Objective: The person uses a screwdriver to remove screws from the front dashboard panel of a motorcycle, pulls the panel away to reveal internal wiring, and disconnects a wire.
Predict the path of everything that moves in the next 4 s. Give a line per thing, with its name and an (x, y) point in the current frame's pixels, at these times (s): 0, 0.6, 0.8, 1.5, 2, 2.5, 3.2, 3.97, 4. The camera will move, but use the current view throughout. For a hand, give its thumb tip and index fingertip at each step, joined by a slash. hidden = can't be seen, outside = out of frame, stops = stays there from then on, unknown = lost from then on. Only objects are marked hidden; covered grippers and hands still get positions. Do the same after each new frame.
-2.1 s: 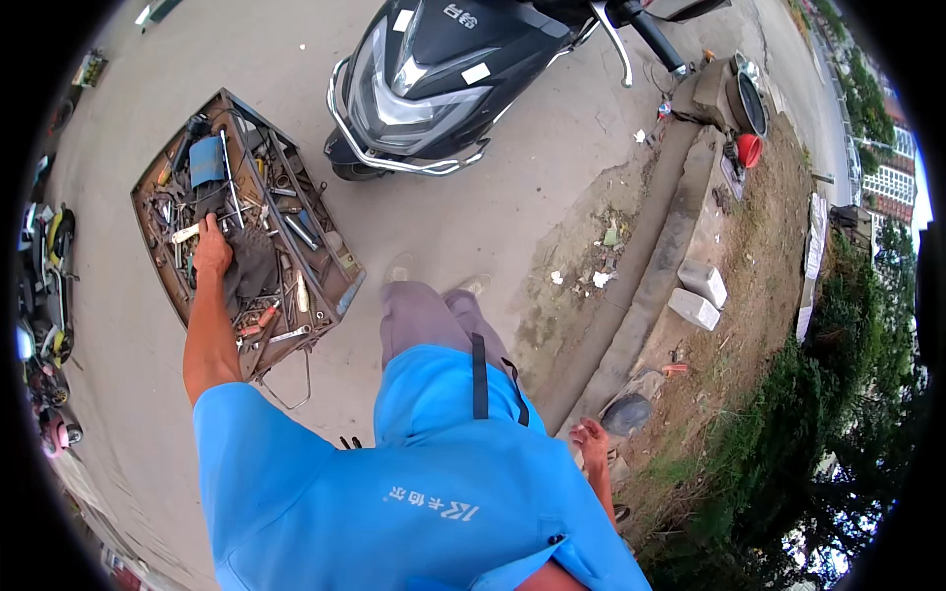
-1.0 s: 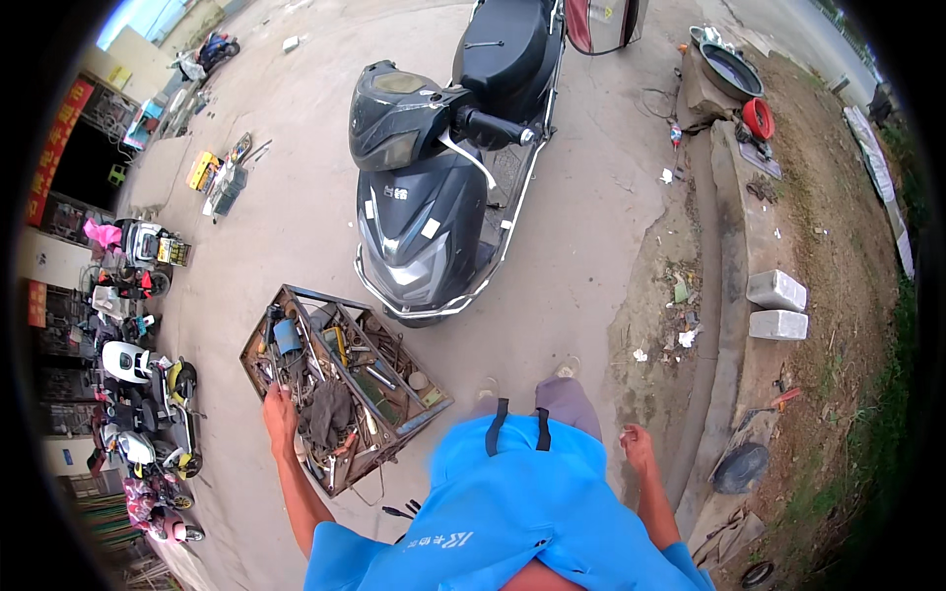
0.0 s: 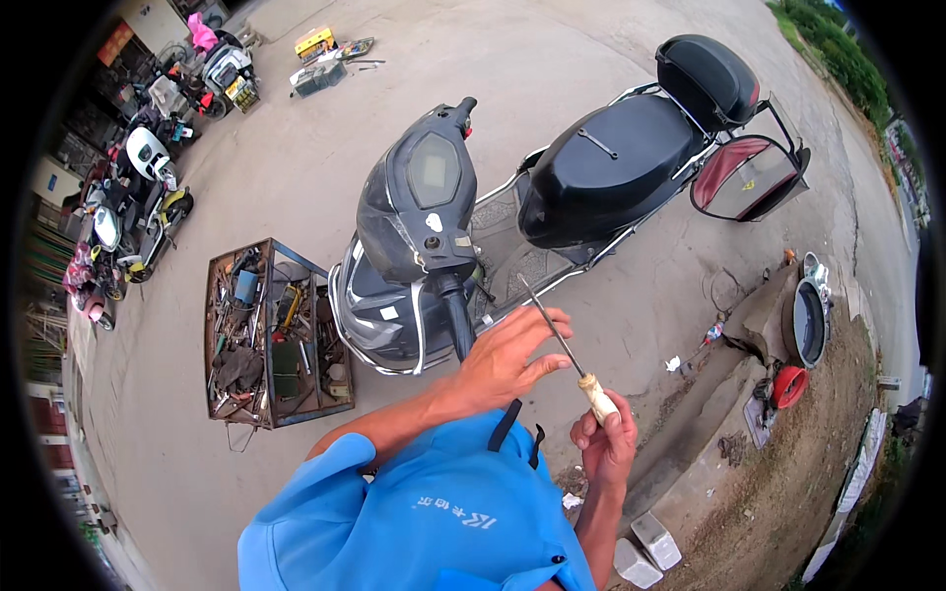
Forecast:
long screwdriver with cream handle: (584, 378) (546, 301) (542, 275) (537, 268) (534, 260) stops
left hand: (562, 365)/(565, 335) (465, 297)/(399, 257) (462, 296)/(398, 259) (460, 297)/(395, 259) (461, 291)/(395, 259) (464, 285)/(396, 257) (487, 251)/(503, 257) (483, 259)/(493, 254) (482, 259)/(492, 253)
right hand: (617, 415)/(601, 390) (586, 296)/(575, 294) (580, 267)/(570, 265) (575, 271)/(564, 255) (573, 255)/(543, 257) (571, 255)/(541, 258) (572, 262)/(542, 243) (580, 247)/(557, 242) (580, 245)/(558, 245)

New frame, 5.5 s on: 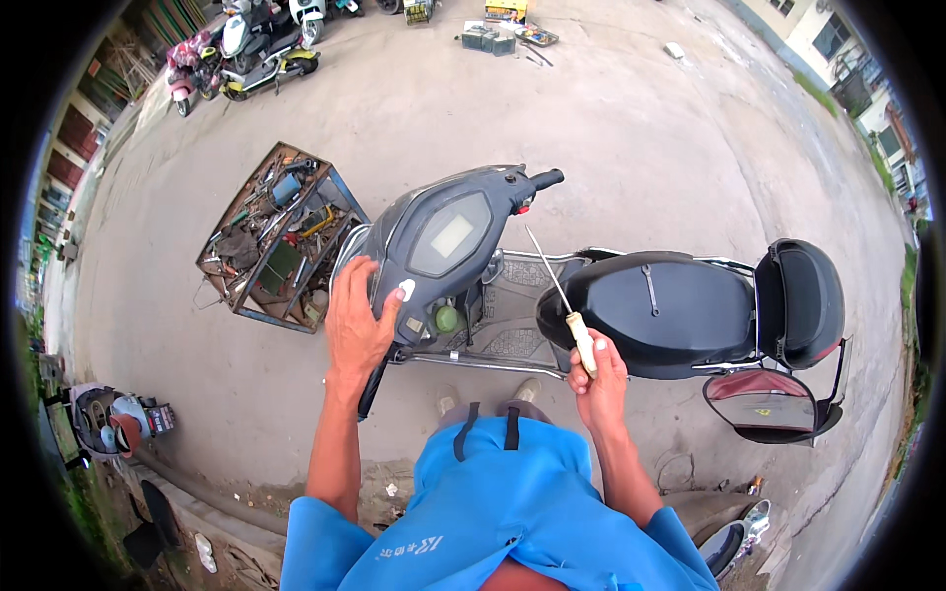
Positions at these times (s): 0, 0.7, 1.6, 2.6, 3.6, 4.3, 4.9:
long screwdriver with cream handle: (572, 315) (563, 230) (577, 231) stops
left hand: (400, 295)/(375, 267) (477, 208)/(451, 172) (506, 211)/(471, 174) (508, 208)/(473, 180) (550, 206)/(556, 212) stops
right hand: (602, 341)/(584, 331) (576, 247)/(570, 236) (595, 243)/(587, 236) (587, 240)/(579, 226) (597, 242)/(581, 235) (601, 245)/(590, 242) (599, 249)/(593, 238)

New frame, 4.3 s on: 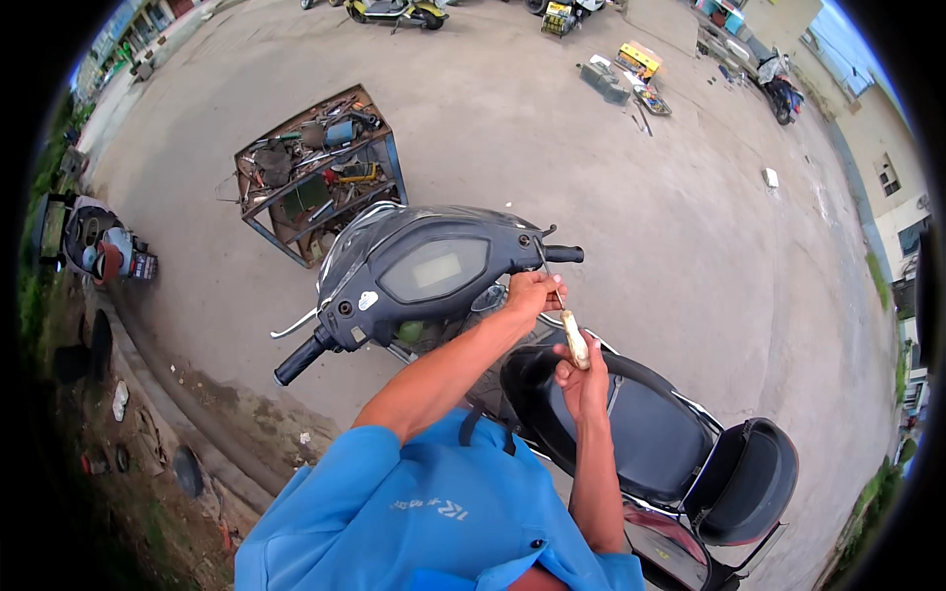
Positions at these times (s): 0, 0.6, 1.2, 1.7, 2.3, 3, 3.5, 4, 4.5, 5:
long screwdriver with cream handle: (566, 313) (565, 312) (560, 315) (557, 313) (557, 370) (503, 500) (482, 493) (453, 451) (410, 398) (386, 385)
left hand: (558, 276)/(560, 283) (555, 275)/(556, 282) (553, 280)/(555, 287) (519, 255)/(520, 246) (521, 299)/(524, 291) (471, 381)/(471, 383) (450, 396)/(454, 388) (321, 401)/(320, 379) (324, 343)/(313, 282) (314, 333)/(300, 279)
right hand: (579, 345)/(572, 335) (575, 346)/(577, 332) (565, 345)/(576, 328) (560, 342)/(566, 323) (566, 398)/(569, 380) (512, 515)/(508, 509) (480, 511)/(489, 503) (459, 476)/(463, 467) (414, 422)/(418, 412) (396, 413)/(394, 399)

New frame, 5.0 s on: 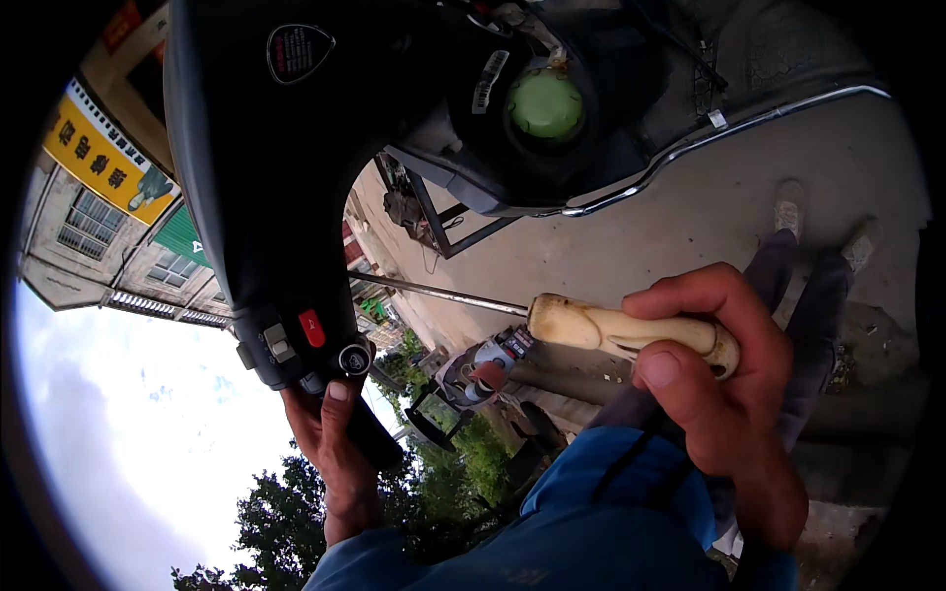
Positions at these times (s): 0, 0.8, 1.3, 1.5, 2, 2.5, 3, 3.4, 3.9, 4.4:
long screwdriver with cream handle: (540, 315) (510, 332) (465, 368) (371, 412) (429, 428) (347, 400) (391, 345) (536, 287) (595, 287) (611, 244)
left hand: (334, 377)/(289, 335) (331, 385)/(291, 329) (336, 381)/(287, 330) (342, 378)/(294, 323) (346, 374)/(298, 318) (358, 371)/(310, 311) (323, 353)/(315, 295) (333, 316)/(360, 260) (502, 340)/(507, 327) (473, 152)/(497, 132)
right hand: (649, 365)/(633, 310) (621, 398)/(618, 328) (560, 449)/(540, 409) (484, 499)/(406, 482) (498, 519)/(467, 490) (476, 477)/(391, 424) (500, 399)/(403, 352) (556, 344)/(596, 282) (630, 339)/(635, 276) (690, 328)/(577, 280)

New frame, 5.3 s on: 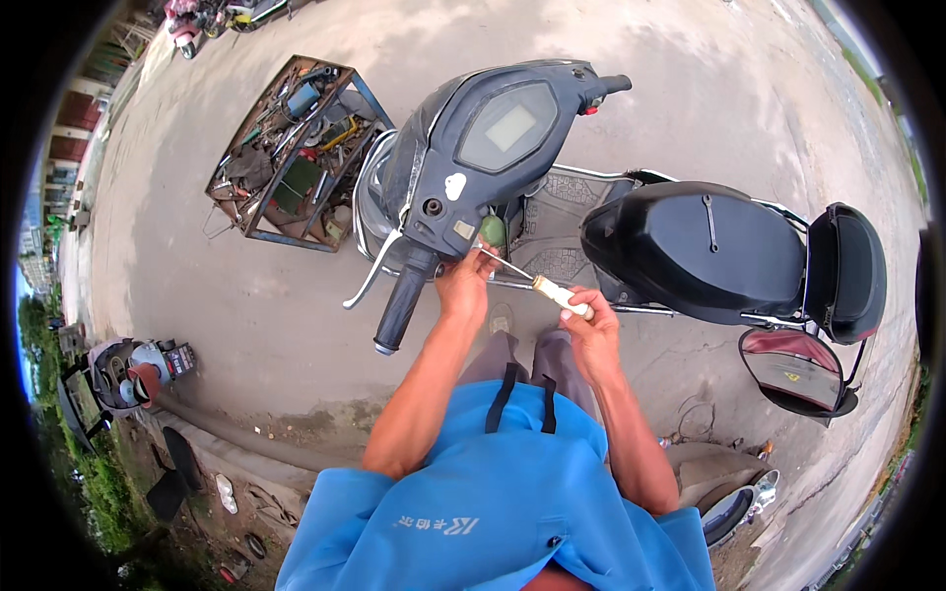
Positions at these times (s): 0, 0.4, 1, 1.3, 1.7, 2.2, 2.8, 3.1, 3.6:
long screwdriver with cream handle: (537, 281) (523, 287) (521, 298) (520, 302) (520, 301) (514, 307) (526, 298) (525, 306) (530, 298)
left hand: (476, 240)/(474, 238) (446, 247)/(450, 249) (444, 261)/(441, 264) (436, 259)/(438, 249) (433, 257)/(427, 240) (433, 254)/(427, 237) (430, 251)/(423, 242) (433, 256)/(427, 246) (435, 262)/(426, 245)
right hand: (568, 305)/(571, 290) (557, 310)/(559, 293) (563, 321)/(560, 292) (549, 331)/(552, 305) (552, 326)/(551, 302) (548, 322)/(535, 312) (555, 319)/(550, 295) (558, 329)/(547, 318) (561, 328)/(559, 305)

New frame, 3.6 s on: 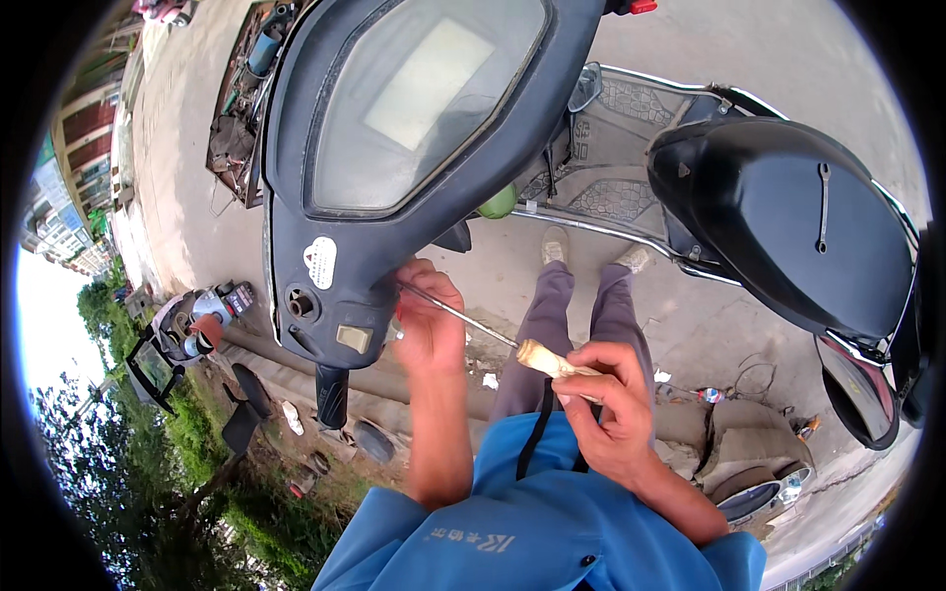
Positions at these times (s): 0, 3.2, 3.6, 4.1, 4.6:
long screwdriver with cream handle: (522, 349) hidden (782, 180) (760, 177) (740, 189)
dark scooter handlebar with dashboard panel: (421, 106) (421, 106) (421, 106) (421, 106) (346, 116)
left hand: (386, 291)/(379, 258) (652, 265)/(647, 262) (642, 189)/(636, 177) (653, 305)/(657, 271) outside

